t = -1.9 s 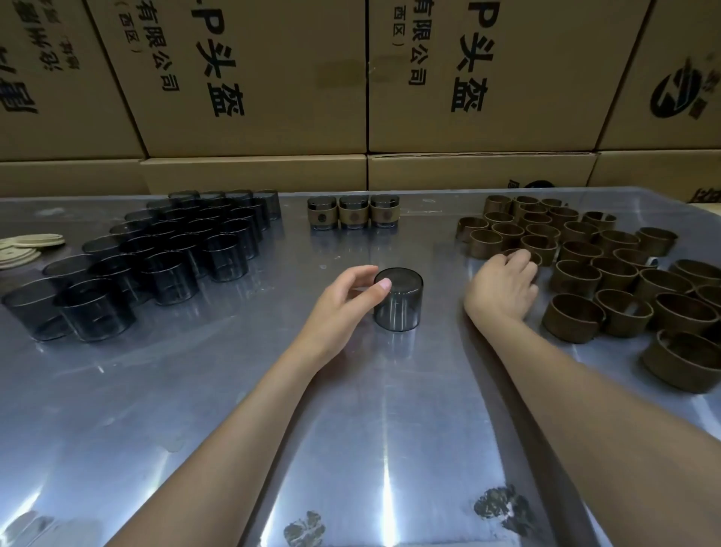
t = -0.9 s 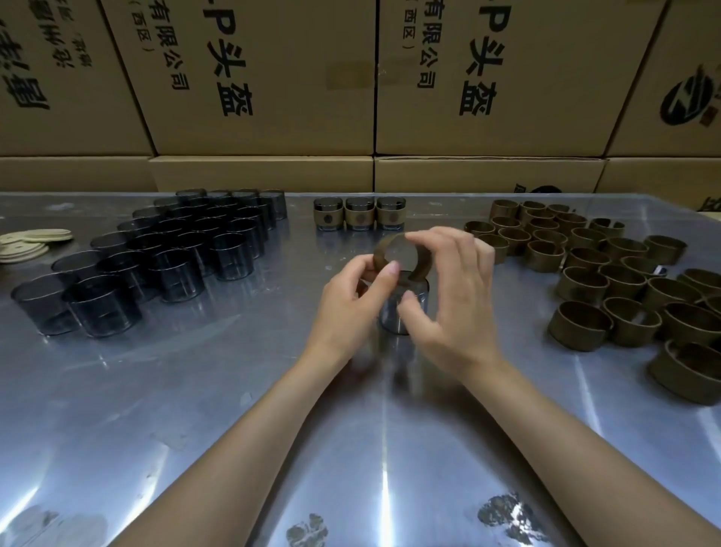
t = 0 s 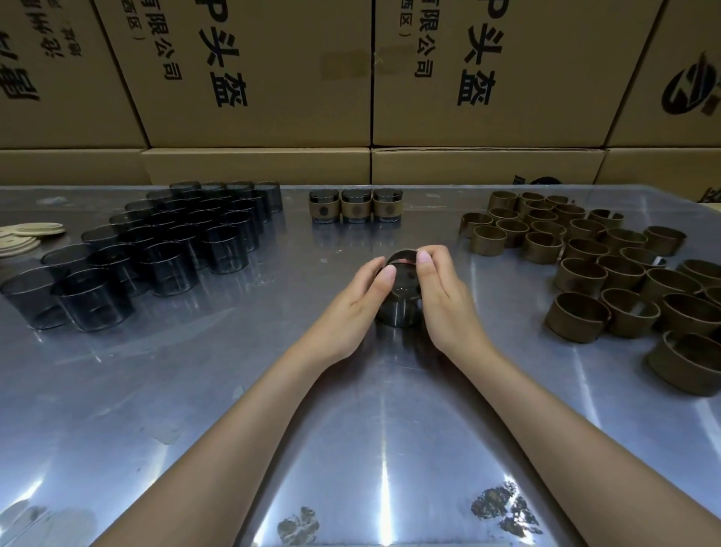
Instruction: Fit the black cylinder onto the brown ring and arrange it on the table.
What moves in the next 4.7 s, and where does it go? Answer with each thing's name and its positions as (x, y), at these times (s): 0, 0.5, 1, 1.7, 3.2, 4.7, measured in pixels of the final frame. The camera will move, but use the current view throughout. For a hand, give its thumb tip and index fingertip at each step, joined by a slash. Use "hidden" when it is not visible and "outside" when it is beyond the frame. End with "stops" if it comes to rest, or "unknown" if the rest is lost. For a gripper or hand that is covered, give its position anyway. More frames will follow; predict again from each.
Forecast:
black translucent cylinder: (402, 298) (402, 297) (400, 291) (401, 282) (411, 298) (407, 325)
brown ring: (404, 268) (405, 269) (400, 252) (402, 260) (406, 282) (407, 311)
left hand: (393, 265)/(397, 255) (389, 262)/(404, 268) (370, 247)/(401, 262) (372, 241)/(388, 257) (372, 229)/(414, 283) (374, 233)/(388, 304)
right hand: (421, 251)/(409, 263) (411, 256)/(401, 268) (387, 262)/(390, 264) (423, 235)/(401, 244) (434, 232)/(401, 262) (432, 229)/(428, 301)

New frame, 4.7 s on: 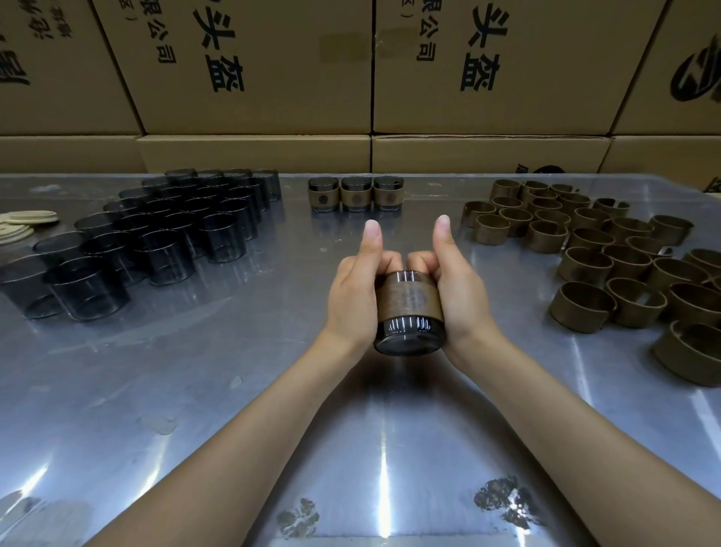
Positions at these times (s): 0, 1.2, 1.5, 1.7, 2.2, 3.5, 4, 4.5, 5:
black translucent cylinder: (409, 314) (435, 213) (434, 200) (428, 194) (424, 193) (417, 191) stops
brown ring: (409, 300) (436, 216) (436, 201) (429, 196) (424, 195) (417, 194) stops
black translucent cylinder: (167, 256) (167, 256) (167, 256) (167, 256) (167, 256) (167, 256) (167, 256) (235, 254) (398, 271)
left hand: (375, 219)/(389, 293) (440, 234)/(434, 212) (436, 207)/(432, 190) (425, 198)/(423, 189) (418, 203)/(421, 182) (381, 243)/(382, 233) (222, 269)/(195, 235) (259, 253)/(249, 249) (397, 256)/(403, 264)
right hand: (435, 216)/(431, 289) (431, 257)/(418, 269) (425, 259)/(410, 261) (423, 260)/(409, 262) (422, 260)/(409, 263) (419, 268)/(406, 270) (420, 267)/(405, 281) (418, 267)/(403, 280) (369, 294)/(389, 266)

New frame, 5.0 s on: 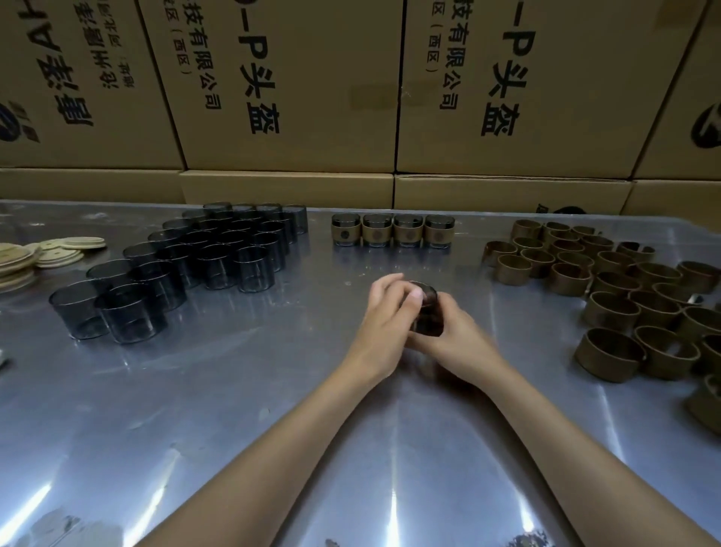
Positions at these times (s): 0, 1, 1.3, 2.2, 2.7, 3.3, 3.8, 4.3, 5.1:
black translucent cylinder: (421, 309) (409, 304) (411, 304) (409, 307) (423, 292) (411, 304) (424, 301) (437, 299) (434, 310)
left hand: (421, 295)/(427, 303) (431, 279)/(407, 287) (409, 266)/(410, 284) (427, 291)/(401, 292) (388, 274)/(422, 289) (410, 269)/(423, 287) (455, 326)/(445, 304) (416, 285)/(439, 296) (443, 327)/(441, 317)
right hand: (393, 331)/(412, 303) (385, 336)/(404, 285) (386, 339)/(408, 283) (383, 337)/(396, 286) (385, 309)/(424, 268) (388, 325)/(401, 272) (396, 320)/(404, 300) (400, 328)/(408, 289) (414, 331)/(426, 288)

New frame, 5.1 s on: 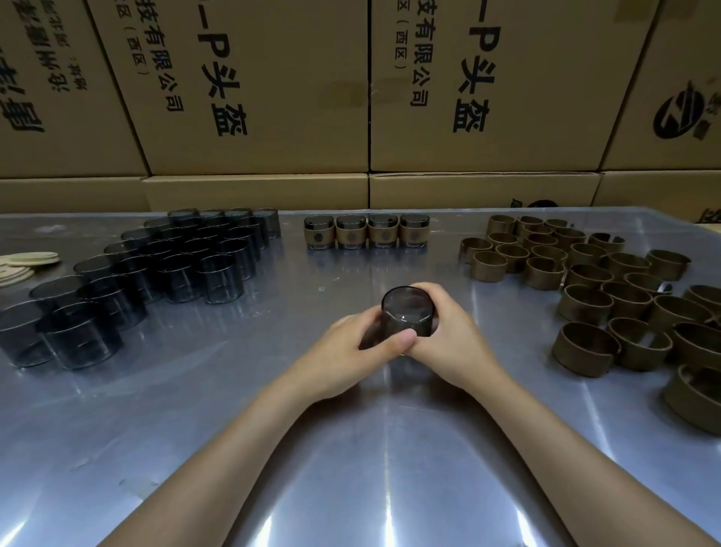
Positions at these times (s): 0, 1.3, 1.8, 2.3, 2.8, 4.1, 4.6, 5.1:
black translucent cylinder: (407, 315) (407, 324) (406, 330) (406, 330) (408, 329) (405, 306) (403, 310) (395, 298)
brown ring: (586, 348) (479, 291) (424, 294) (409, 294) (411, 303) (405, 275) (404, 290) (400, 288)
left hand: (417, 332)/(416, 320) (405, 345)/(397, 320) (384, 295)/(397, 275) (391, 280)/(407, 290) (409, 289)/(404, 284) (375, 267)/(400, 277) (374, 276)/(395, 281) (379, 280)/(398, 297)
right hand: (389, 337)/(400, 291) (454, 300)/(481, 253) (390, 299)/(414, 258) (422, 283)/(400, 257) (423, 272)/(398, 289) (419, 266)/(436, 234) (421, 268)/(409, 257) (408, 286)/(377, 306)

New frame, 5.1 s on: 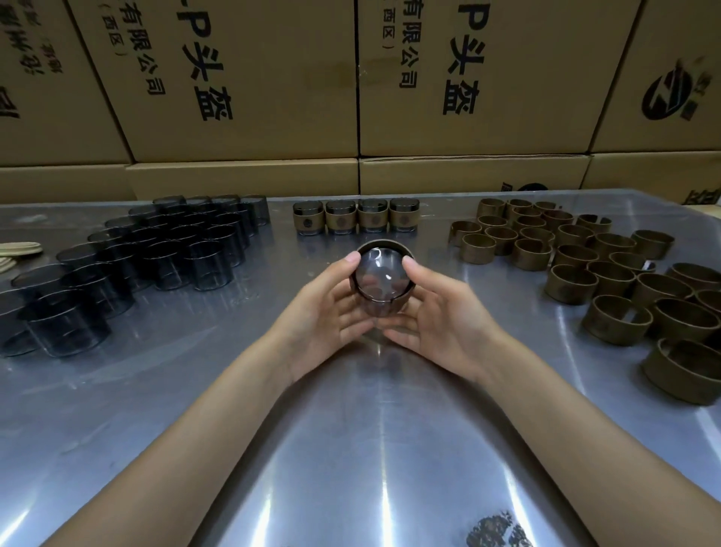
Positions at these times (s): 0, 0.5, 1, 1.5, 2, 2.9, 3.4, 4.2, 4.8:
black translucent cylinder: (383, 279) (395, 273) (400, 321) (394, 326) (392, 329) (420, 257) (444, 215) (441, 210) (442, 208)
brown ring: (384, 265) (393, 270) (396, 303) (391, 306) (390, 308) (422, 259) (446, 217) (443, 213) (443, 210)
left hand: (366, 261)/(386, 278) (370, 269)/(404, 275) (368, 242)/(398, 296) (359, 249)/(400, 296) (360, 254)/(399, 301) (422, 272)/(420, 263) (446, 219)/(442, 213) (444, 213)/(439, 210) (440, 210)/(435, 208)
right hand: (395, 266)/(366, 288) (440, 253)/(370, 261) (414, 236)/(404, 294) (408, 237)/(397, 295) (411, 236)/(399, 302) (421, 274)/(416, 282) (407, 286)/(409, 285) (402, 285)/(406, 284) (401, 286)/(406, 286)

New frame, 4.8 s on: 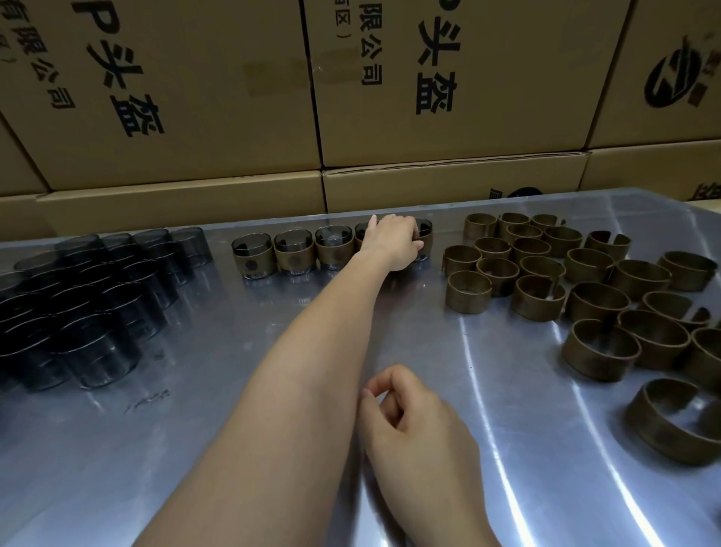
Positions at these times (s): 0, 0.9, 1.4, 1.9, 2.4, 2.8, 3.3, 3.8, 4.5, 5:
black translucent cylinder: (419, 239) (407, 272) stops
brown ring: (421, 242) (408, 277) stops
black translucent cylinder: (99, 350) (99, 350) (94, 338) (298, 418) (378, 412) (378, 410) (337, 436) (352, 414) (324, 444) (372, 408)
left hand: (419, 236)/(412, 234) (297, 384)/(297, 345) (130, 365)/(85, 326) (314, 450)/(327, 393) (425, 494)/(354, 352) (425, 504)/(372, 362) (399, 427)/(332, 398) (303, 384)/(349, 374) (350, 401)/(309, 413) (342, 383)/(367, 398)
right hand: (360, 389)/(368, 383) (366, 388)/(364, 408) (372, 425)/(369, 450) (330, 466)/(345, 416) (337, 453)/(359, 392) (349, 461)/(363, 375) (304, 513)/(316, 407) (299, 521)/(326, 399) (295, 521)/(303, 405) (301, 492)/(351, 396)

